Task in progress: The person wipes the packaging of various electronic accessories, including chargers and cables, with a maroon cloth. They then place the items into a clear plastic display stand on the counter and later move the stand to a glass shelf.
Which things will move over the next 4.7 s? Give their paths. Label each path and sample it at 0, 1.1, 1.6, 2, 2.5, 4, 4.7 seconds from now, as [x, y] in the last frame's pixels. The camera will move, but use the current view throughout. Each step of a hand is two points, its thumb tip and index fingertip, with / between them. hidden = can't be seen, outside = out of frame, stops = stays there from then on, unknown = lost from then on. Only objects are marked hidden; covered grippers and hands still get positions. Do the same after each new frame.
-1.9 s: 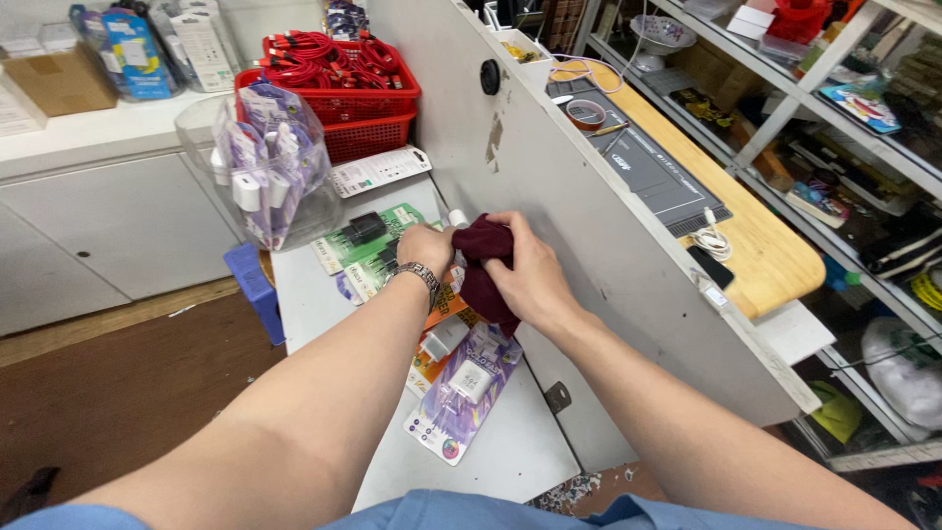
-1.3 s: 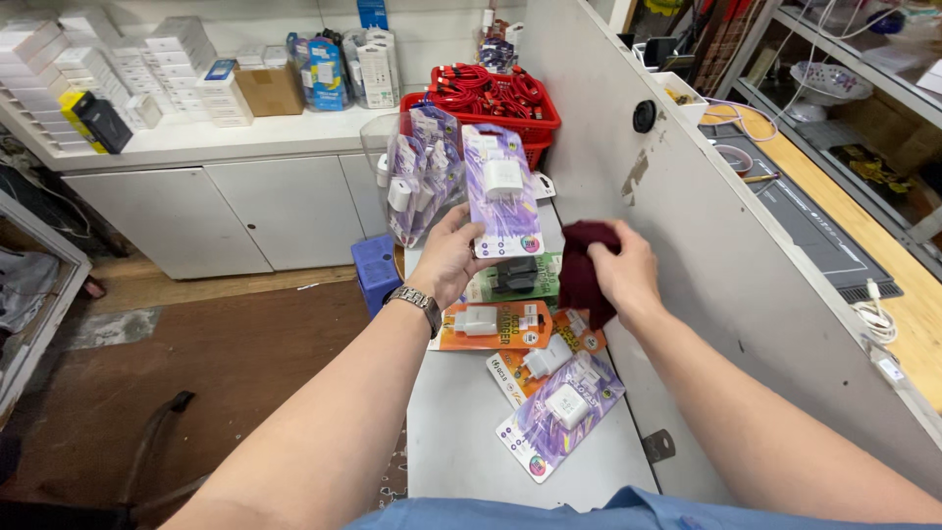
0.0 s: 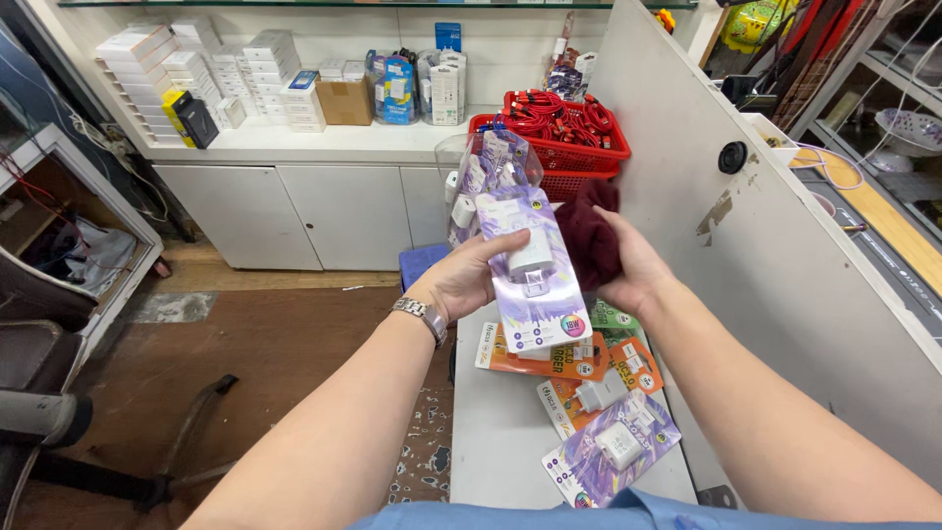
maroon cloth: [589, 238] [587, 342] [401, 153] stops
purple charger pack: [531, 268] [506, 279] [467, 255] [501, 185] [510, 111] [481, 163] [483, 159]
clear plastic display stand: [486, 177] [486, 177] [486, 177] [486, 177] [486, 207] [492, 210] [491, 218]
left hand: [524, 236]/[535, 228] [489, 247]/[479, 242] [461, 240]/[462, 225] [453, 176]/[458, 177] [450, 145]/[457, 144] [466, 163]/[472, 138] [468, 143]/[465, 140]
right hand: [594, 206]/[566, 209] [569, 333]/[598, 299] [489, 234]/[503, 226] [532, 167]/[550, 159] [529, 109]/[552, 97] [504, 139]/[508, 151] [504, 151]/[508, 150]

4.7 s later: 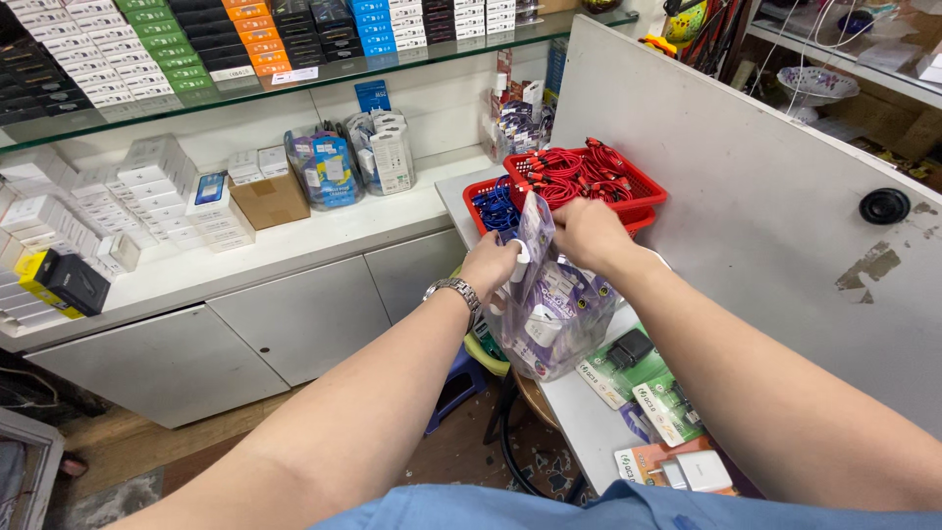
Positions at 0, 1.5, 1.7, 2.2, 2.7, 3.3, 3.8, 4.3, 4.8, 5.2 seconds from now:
purple charger pack: [530, 250] [547, 284] [544, 285] hidden hidden hidden hidden hidden hidden hidden
clear plastic display stand: [552, 312] [547, 313] [551, 310] [553, 313] [564, 309] [559, 306] [555, 302] [552, 294] [559, 278] [559, 278]
left hand: [521, 242]/[496, 231] [558, 243]/[496, 232] [558, 258]/[501, 231] [562, 253]/[504, 231] [570, 256]/[505, 232] [533, 267]/[487, 236] [536, 234]/[511, 252] [503, 229]/[499, 240] [539, 221]/[518, 196] [682, 278]/[682, 259]
right hand: [559, 236]/[556, 232] [574, 249]/[567, 275] [597, 259]/[599, 268] [607, 300]/[604, 295] [580, 251]/[581, 240] [590, 253]/[601, 255] [605, 252]/[591, 257] [580, 249]/[593, 235] [617, 198]/[616, 200] [699, 307]/[691, 310]

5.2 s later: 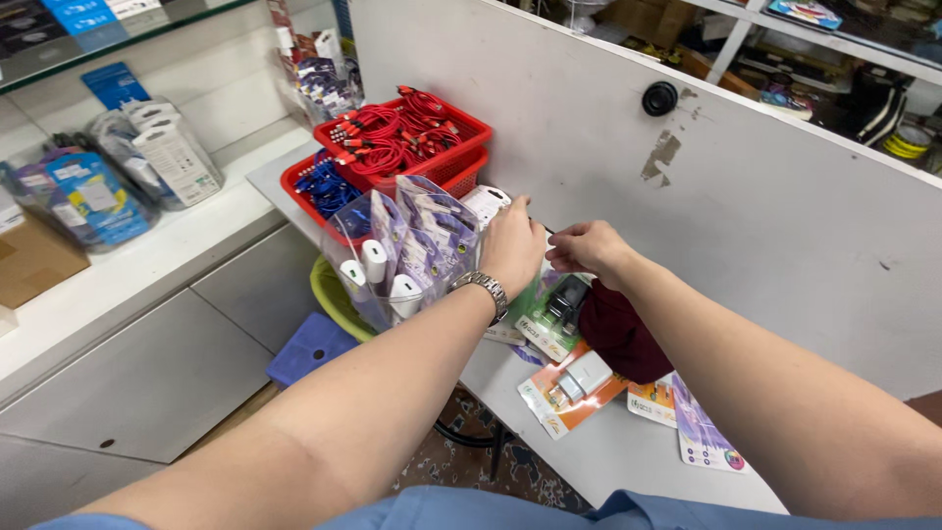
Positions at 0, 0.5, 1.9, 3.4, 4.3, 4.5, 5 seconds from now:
maroon cloth: [623, 334] [625, 328] [620, 235] [595, 274] [581, 323] stops
purple charger pack: [486, 205] [486, 205] [558, 244] [557, 223] [534, 275] [486, 208] [362, 290]
clear plastic display stand: [400, 258] [400, 258] [400, 258] [400, 258] [400, 258] [400, 258] [409, 287]
left hand: [532, 219]/[528, 200] [510, 300]/[476, 262] [537, 218]/[527, 216] [556, 214]/[565, 210] [538, 271]/[536, 227] [490, 218]/[486, 178] [345, 236]/[351, 237]
right hand: [557, 239]/[551, 243] [589, 349]/[599, 278] [632, 204]/[630, 181] [593, 264]/[590, 239] [571, 231]/[586, 219] [522, 128]/[511, 116] [405, 248]/[397, 197]

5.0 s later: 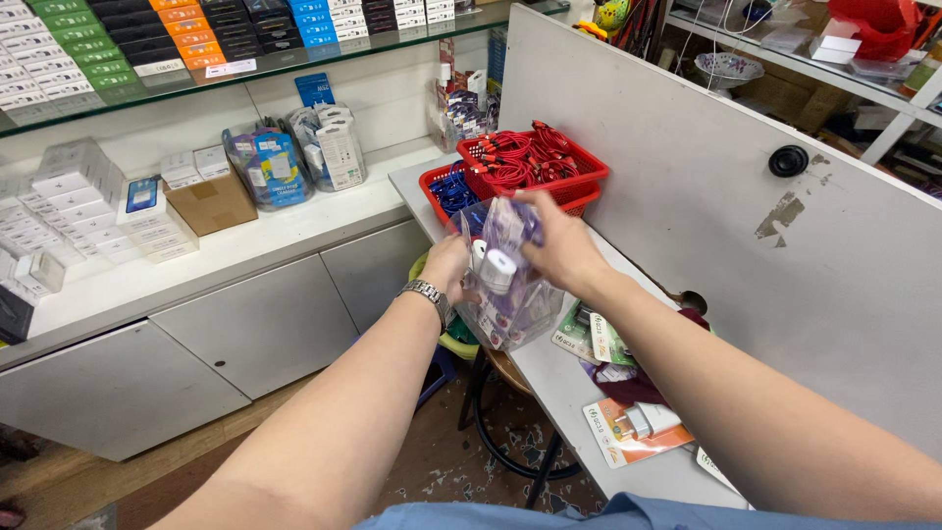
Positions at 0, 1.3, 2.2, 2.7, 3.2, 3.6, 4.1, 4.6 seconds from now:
maroon cloth: [640, 383] [640, 383] [640, 383] [640, 383] [684, 369] [719, 329] [787, 305] [743, 343]
purple charger pack: [712, 465] [712, 465] [798, 491] [791, 383] [664, 294] [692, 276] [721, 275] [694, 246]
clear plastic display stand: [508, 287] [517, 269] stops
left hand: [467, 232]/[468, 235] [741, 384]/[746, 391] [810, 471]/[791, 481] [792, 376]/[783, 372] [661, 319]/[657, 306] [689, 301]/[687, 285] [712, 274]/[717, 269] [692, 230]/[692, 234]
right hand: [524, 246]/[525, 204] [790, 417]/[819, 423] [803, 465]/[801, 488] [823, 358]/[768, 365] [709, 336]/[714, 327] [743, 298]/[730, 267] [798, 250]/[804, 240] [739, 330]/[747, 284]

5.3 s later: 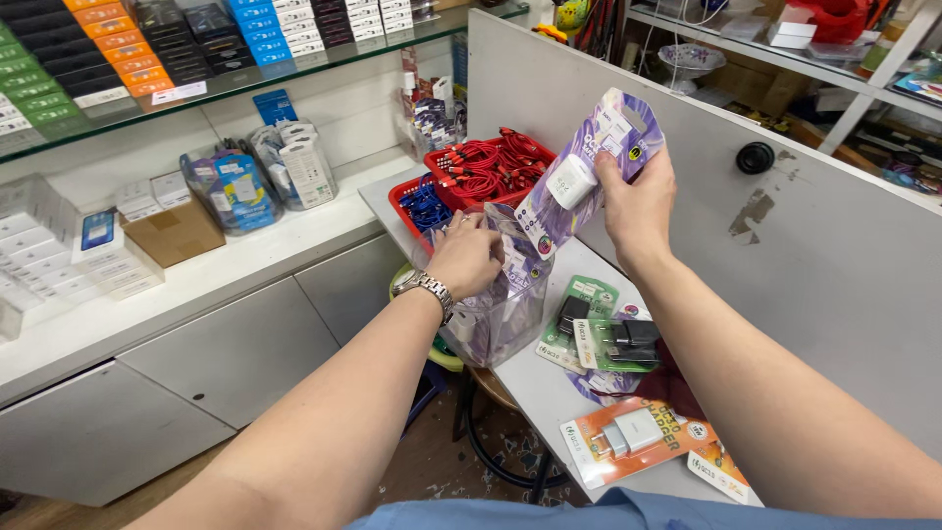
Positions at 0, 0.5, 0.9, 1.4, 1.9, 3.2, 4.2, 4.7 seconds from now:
maroon cloth: [670, 383] [670, 383] [670, 383] [670, 383] [670, 383] [670, 383] [687, 353] [809, 383]
purple charger pack: [586, 174] [626, 167] [627, 167] [615, 175] [625, 176] [506, 260] hidden hidden
clear plastic display stand: [493, 302] [494, 298] [491, 296] [490, 296] [492, 294] [485, 290] [512, 270] [512, 270]
left hand: [499, 267]/[502, 260] [525, 270]/[532, 242] [524, 266]/[526, 245] [520, 261]/[523, 247] [521, 268]/[523, 238] [432, 258]/[407, 254] [636, 332]/[632, 345] [641, 420]/[622, 387]
right hand: [606, 157]/[627, 135] [645, 152]/[675, 132] [645, 151]/[674, 136] [631, 161]/[655, 146] [643, 166]/[668, 156] [519, 270]/[524, 252] [680, 380]/[702, 334] [834, 387]/[842, 368]

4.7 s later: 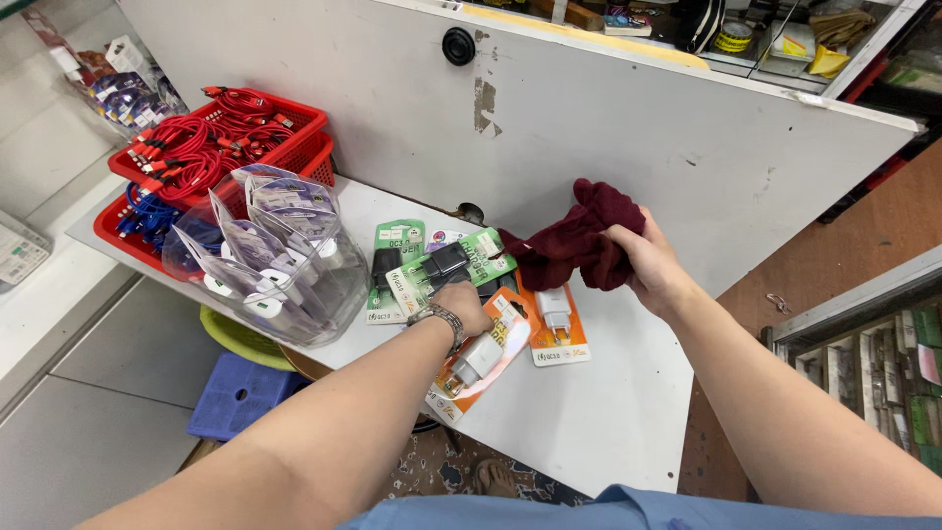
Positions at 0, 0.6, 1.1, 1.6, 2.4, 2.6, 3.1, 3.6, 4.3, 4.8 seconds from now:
maroon cloth: [581, 240] [528, 207] [481, 198] [499, 316] stops
orange charger pack: [480, 355] [456, 235] [437, 221] [389, 209] [189, 132] [185, 165] [216, 196] [234, 228] [245, 234] [245, 234]
orange charger pack: [555, 317] [555, 317] [555, 317] [555, 317] [555, 317] [555, 317] [555, 317] [555, 317] [555, 317] [577, 295]
left hand: [491, 330]/[468, 307] [435, 204]/[451, 198] [407, 164]/[397, 175] [365, 154]/[368, 160] [239, 199]/[230, 201] [245, 203]/[212, 206] [240, 198]/[221, 217] [189, 201]/[183, 197] [519, 249]/[531, 244] [570, 276]/[562, 277]
right hand: [605, 230]/[609, 210] [513, 188]/[518, 180] [457, 164]/[421, 192] [453, 161]/[450, 168] [216, 79]/[195, 32] [212, 121]/[195, 77] [242, 182]/[234, 153] [244, 177]/[254, 169] [569, 250]/[570, 254] [583, 280]/[574, 290]

